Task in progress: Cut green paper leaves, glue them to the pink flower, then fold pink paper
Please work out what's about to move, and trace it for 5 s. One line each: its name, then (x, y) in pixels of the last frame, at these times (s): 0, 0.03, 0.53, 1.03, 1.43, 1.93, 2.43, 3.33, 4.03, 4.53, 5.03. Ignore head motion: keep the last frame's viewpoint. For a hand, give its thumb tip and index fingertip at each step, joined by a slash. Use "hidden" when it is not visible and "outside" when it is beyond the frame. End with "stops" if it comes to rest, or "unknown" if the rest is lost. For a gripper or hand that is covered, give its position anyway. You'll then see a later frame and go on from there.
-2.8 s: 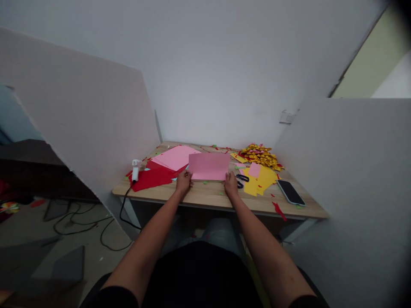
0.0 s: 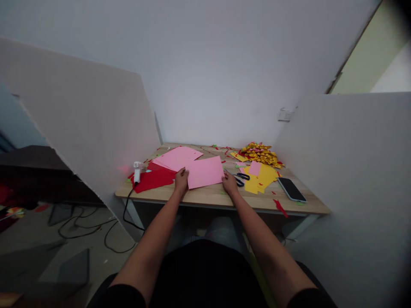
pink paper sheet: (205, 172) (205, 172) (208, 169) (205, 170) (204, 169) (205, 177) (204, 184) (204, 182) (206, 182) (207, 183) (200, 154)
left hand: (188, 168)/(188, 167) (189, 168)/(189, 167) (193, 171)/(192, 170) (192, 170)/(192, 171) (192, 170)/(191, 170) (192, 171)/(189, 164) (200, 194)/(201, 194) (201, 185)/(205, 183) (206, 186)/(210, 179) (206, 183)/(207, 173) (197, 148)/(195, 151)

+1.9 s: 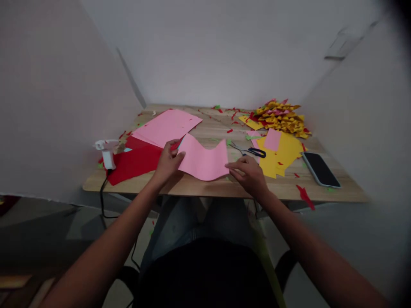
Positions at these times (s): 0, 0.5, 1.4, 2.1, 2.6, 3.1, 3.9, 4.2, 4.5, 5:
pink paper sheet: (204, 161) (202, 169) (203, 165) (205, 164) (207, 167) (194, 130) (173, 140) (184, 132) (192, 150) (190, 151)
left hand: (184, 152)/(180, 142) (198, 185)/(200, 185) (199, 171)/(204, 166) (206, 170)/(211, 161) (205, 167)/(206, 151) (187, 120)/(183, 124) (162, 114)/(162, 100) (178, 119)/(178, 109) (182, 136)/(183, 127) (179, 143)/(180, 134)
right hand: (230, 169)/(225, 166) (223, 186)/(222, 186) (217, 163)/(217, 162) (220, 163)/(217, 163) (222, 166)/(223, 165) (220, 135)/(229, 122) (221, 173)/(219, 168) (215, 163)/(216, 160) (211, 161)/(214, 155) (216, 160)/(219, 154)

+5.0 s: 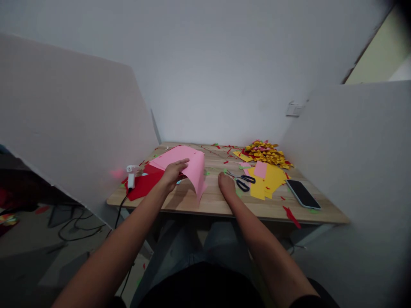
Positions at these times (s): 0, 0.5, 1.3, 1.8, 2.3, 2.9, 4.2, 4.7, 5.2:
pink paper sheet: (196, 171) (200, 181) (196, 176) (220, 196) (216, 197) (213, 197) (215, 198) (215, 198) (215, 192)
right hand: (216, 184)/(219, 179) (211, 185)/(214, 179) (229, 168)/(227, 172) (220, 172)/(220, 173) (222, 193)/(214, 187) (218, 201)/(212, 197) (216, 208)/(207, 202) (216, 207)/(208, 202) (215, 199)/(208, 195)

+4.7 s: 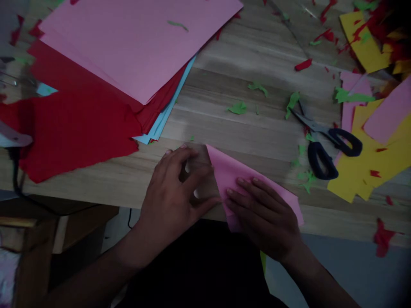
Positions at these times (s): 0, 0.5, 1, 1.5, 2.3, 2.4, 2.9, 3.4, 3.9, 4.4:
pink paper sheet: (243, 187) (246, 176) (245, 177) (244, 176) (244, 178) (244, 179) (244, 179) (246, 178) (244, 177) (254, 186)
left hand: (218, 194)/(211, 168) (214, 189)/(220, 178) (214, 188)/(223, 173) (215, 188)/(222, 175) (213, 189)/(223, 177) (212, 188)/(223, 178) (212, 178)/(227, 165) (208, 153)/(218, 136) (217, 162)/(221, 150) (224, 179)/(228, 156)
right hand: (241, 211)/(225, 202) (242, 191)/(228, 186) (241, 193)/(228, 189) (240, 195)/(227, 191) (241, 200)/(222, 191) (243, 201)/(223, 190) (242, 195)/(224, 193) (242, 195)/(224, 193) (243, 195)/(226, 193) (241, 176)/(227, 151)

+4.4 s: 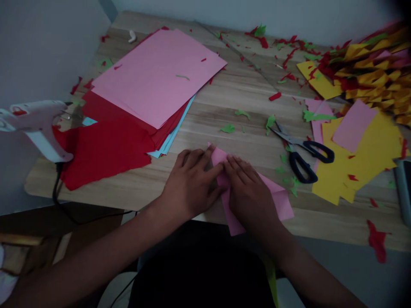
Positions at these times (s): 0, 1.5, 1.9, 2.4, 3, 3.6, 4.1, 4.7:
pink paper sheet: (246, 190) (237, 194) (236, 199) (233, 195) (233, 192) (267, 239) hidden hidden
left hand: (221, 186)/(223, 166) (224, 173)/(231, 156) (231, 187)/(239, 165) (223, 170)/(232, 152) (225, 161)/(225, 141) (241, 244)/(241, 218) unknown
right hand: (235, 182)/(223, 162) (248, 210)/(254, 183) (250, 219)/(251, 191) (248, 223)/(248, 199) (264, 228)/(255, 205) (316, 261)/(292, 239) unknown

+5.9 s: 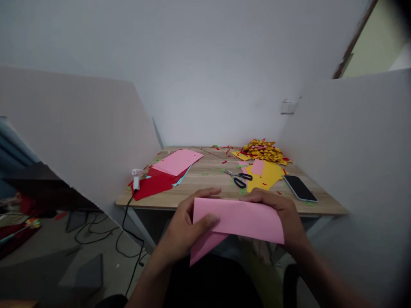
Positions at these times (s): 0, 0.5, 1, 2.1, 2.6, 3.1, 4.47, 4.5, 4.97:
pink paper sheet: (232, 221) (229, 225) (233, 221) (234, 224) (231, 207) (202, 187) (205, 190) (205, 190) (204, 193)
left hand: (220, 219)/(219, 196) (211, 216)/(207, 215) (216, 202)/(213, 194) (230, 218)/(227, 216) (218, 206)/(220, 211) (202, 177)/(200, 177) (197, 186)/(200, 188) (197, 186)/(200, 188) (195, 191)/(200, 190)
right hand: (248, 209)/(241, 205) (242, 216)/(231, 217) (251, 222)/(238, 217) (242, 223)/(239, 225) (242, 208)/(239, 210) (221, 191)/(216, 177) (218, 190)/(211, 191) stops

